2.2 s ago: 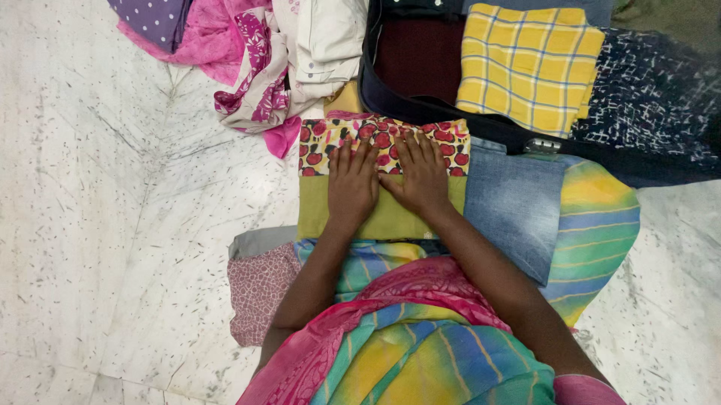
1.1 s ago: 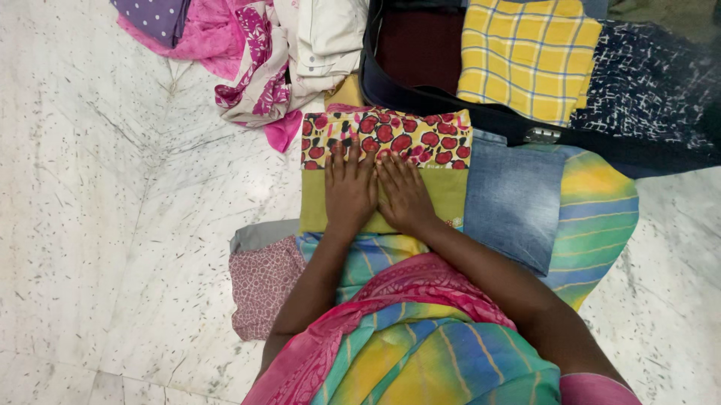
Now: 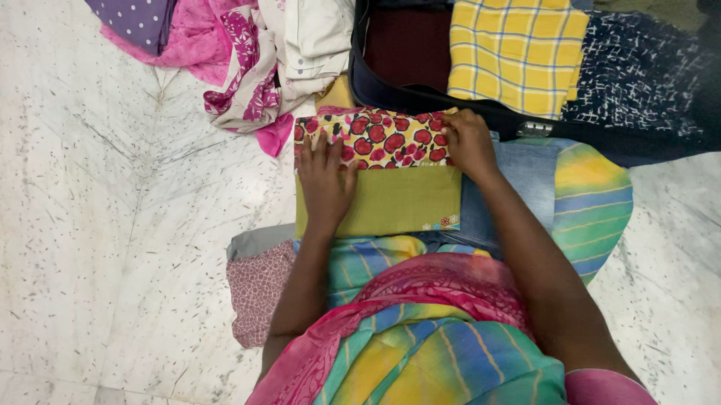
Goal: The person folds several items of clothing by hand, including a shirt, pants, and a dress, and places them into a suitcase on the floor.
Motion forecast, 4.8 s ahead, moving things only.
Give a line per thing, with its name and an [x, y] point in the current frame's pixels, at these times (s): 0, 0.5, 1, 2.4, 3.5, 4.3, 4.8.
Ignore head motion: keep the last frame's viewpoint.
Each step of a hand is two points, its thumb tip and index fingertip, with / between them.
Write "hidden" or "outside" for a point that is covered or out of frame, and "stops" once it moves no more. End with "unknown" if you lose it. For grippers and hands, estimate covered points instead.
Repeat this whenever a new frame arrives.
left hand: [357, 163]/[339, 139] [370, 161]/[356, 138] [367, 161]/[353, 138] [368, 179]/[365, 176] [359, 163]/[351, 134] [349, 167]/[320, 139] [318, 180]/[311, 172]
right hand: [443, 129]/[441, 117] [446, 126]/[440, 121] [446, 119]/[448, 118] [388, 175]/[381, 178] [359, 173]/[358, 145] [419, 144]/[444, 125] [443, 164]/[463, 147]

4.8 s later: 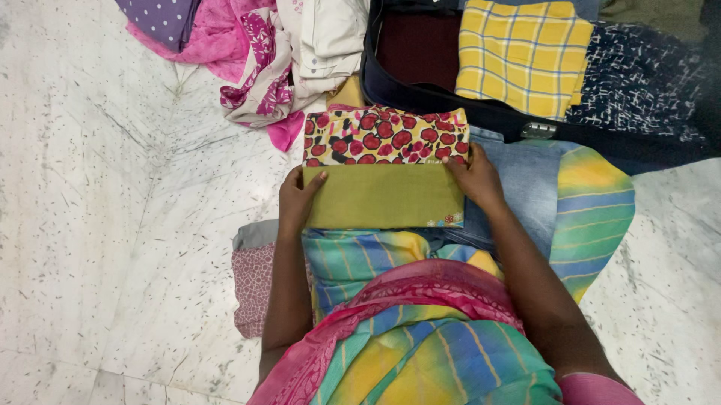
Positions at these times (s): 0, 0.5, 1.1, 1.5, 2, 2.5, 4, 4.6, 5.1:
olive green and red floral folded garment: [385, 169] [386, 170] [394, 173] [391, 175] [441, 153] [691, 11] outside outside outside
left hand: [324, 174]/[318, 167] [322, 177]/[311, 162] [320, 179]/[314, 159] [316, 177]/[308, 156] [349, 151]/[335, 109] [568, 19]/outside outside outside outside
right hand: [445, 161]/[465, 144] [447, 165]/[445, 158] [463, 159]/[445, 159] [455, 169]/[450, 159] [514, 166]/[534, 125] outside outside outside outside

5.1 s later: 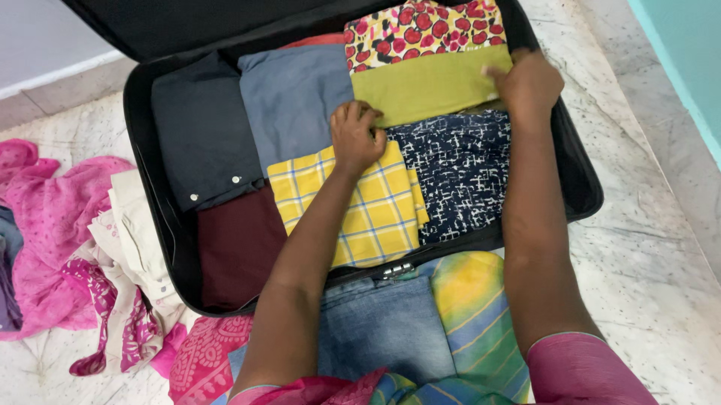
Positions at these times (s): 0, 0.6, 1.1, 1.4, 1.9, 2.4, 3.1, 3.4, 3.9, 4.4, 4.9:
olive green and red floral folded garment: [429, 62] [382, 130] stops
off-white collared shirt: [141, 234] [141, 234] [141, 234] [141, 234] [141, 234] [141, 234] [141, 234] [180, 228] [183, 232] [133, 272] [168, 381]
left hand: [376, 130]/[377, 115] [383, 126]/[379, 107] [379, 136]/[374, 124] [356, 248]/[341, 212] [304, 342]/[282, 317] [265, 347]/[256, 339] [209, 281]/[203, 272] [204, 240]/[177, 253] [190, 243]/[169, 249] [135, 278]/[110, 274] [158, 400]/[166, 381]
right hand: [481, 73]/[512, 64] [397, 89]/[414, 42] [381, 112]/[395, 75] [375, 191]/[382, 161] [319, 309]/[319, 274] [331, 278]/[349, 274] [326, 283]/[323, 266] [323, 288]/[321, 270] [324, 288]/[322, 271] [329, 287]/[326, 268] [328, 278]/[326, 260]

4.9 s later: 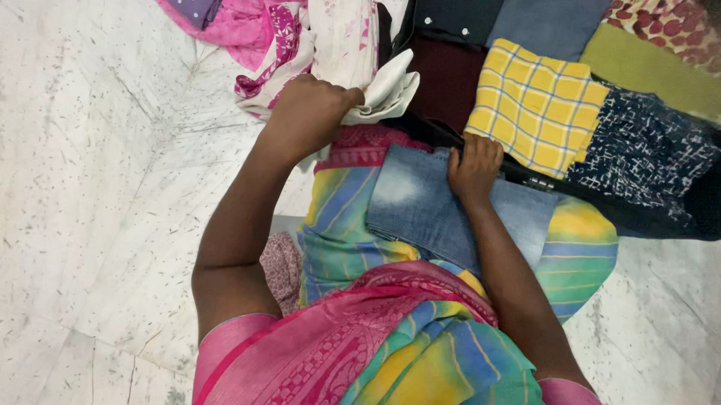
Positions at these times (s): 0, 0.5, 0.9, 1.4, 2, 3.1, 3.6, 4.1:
off-white collared shirt: [374, 97] [380, 163] [379, 166] [380, 174] [374, 189] [380, 207] stops
left hand: [338, 113]/[354, 103] [328, 145]/[349, 97] [305, 99]/[296, 50] [331, 172]/[315, 144] [281, 221]/[337, 219] [269, 291]/[311, 267] [315, 265]/[329, 252] [328, 249]/[333, 229]
right hand: [453, 148]/[467, 132] [433, 198]/[449, 158] [442, 169]/[446, 154] [428, 185]/[443, 171] [422, 270]/[416, 263] outside/[561, 397] outside outside

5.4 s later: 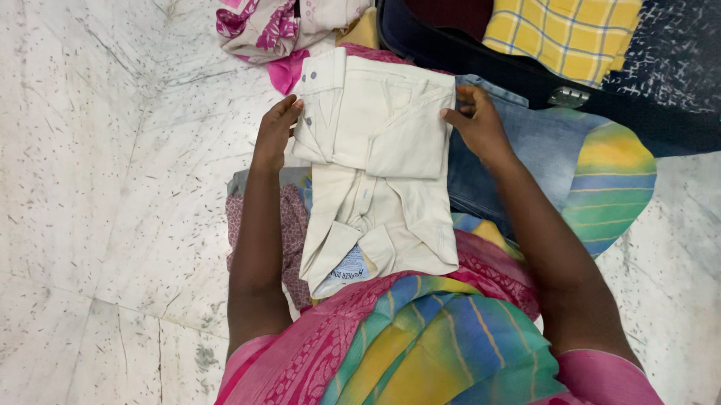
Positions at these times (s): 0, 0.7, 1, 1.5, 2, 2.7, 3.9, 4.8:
off-white collared shirt: [376, 169] [368, 158] [370, 91] [442, 159] [441, 158] [442, 162] [449, 154] [436, 146]
left hand: [300, 104]/[298, 97] [310, 97]/[305, 74] outside [530, 91]/[560, 55] [489, 129]/[497, 87] [391, 158]/[390, 126] [403, 168]/[422, 145] [364, 171]/[346, 118]
right hand: [441, 110]/[454, 88] [431, 121]/[435, 95] [426, 138]/[433, 98] [524, 219]/[519, 205] [524, 213]/[549, 198] [513, 178]/[548, 143] [413, 255]/[399, 229] [422, 241]/[410, 227]

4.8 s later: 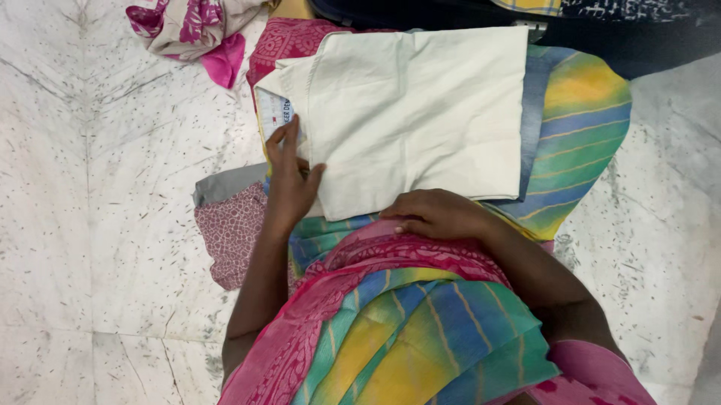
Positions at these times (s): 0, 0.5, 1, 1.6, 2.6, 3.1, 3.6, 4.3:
left hand: [324, 166]/[291, 114] [418, 103]/[413, 57] [383, 103]/[356, 56] [401, 172]/[386, 115] [425, 104]/[426, 99] [292, 54]/[282, 69] [418, 118]/[414, 66] [414, 107]/[404, 58]
right hand: [397, 227]/[383, 214] [430, 73]/[435, 44] [455, 82]/[483, 49] [431, 180]/[454, 127] [452, 128]/[474, 93] [454, 132]/[474, 96] [428, 107]/[442, 66] [452, 99]/[485, 57]

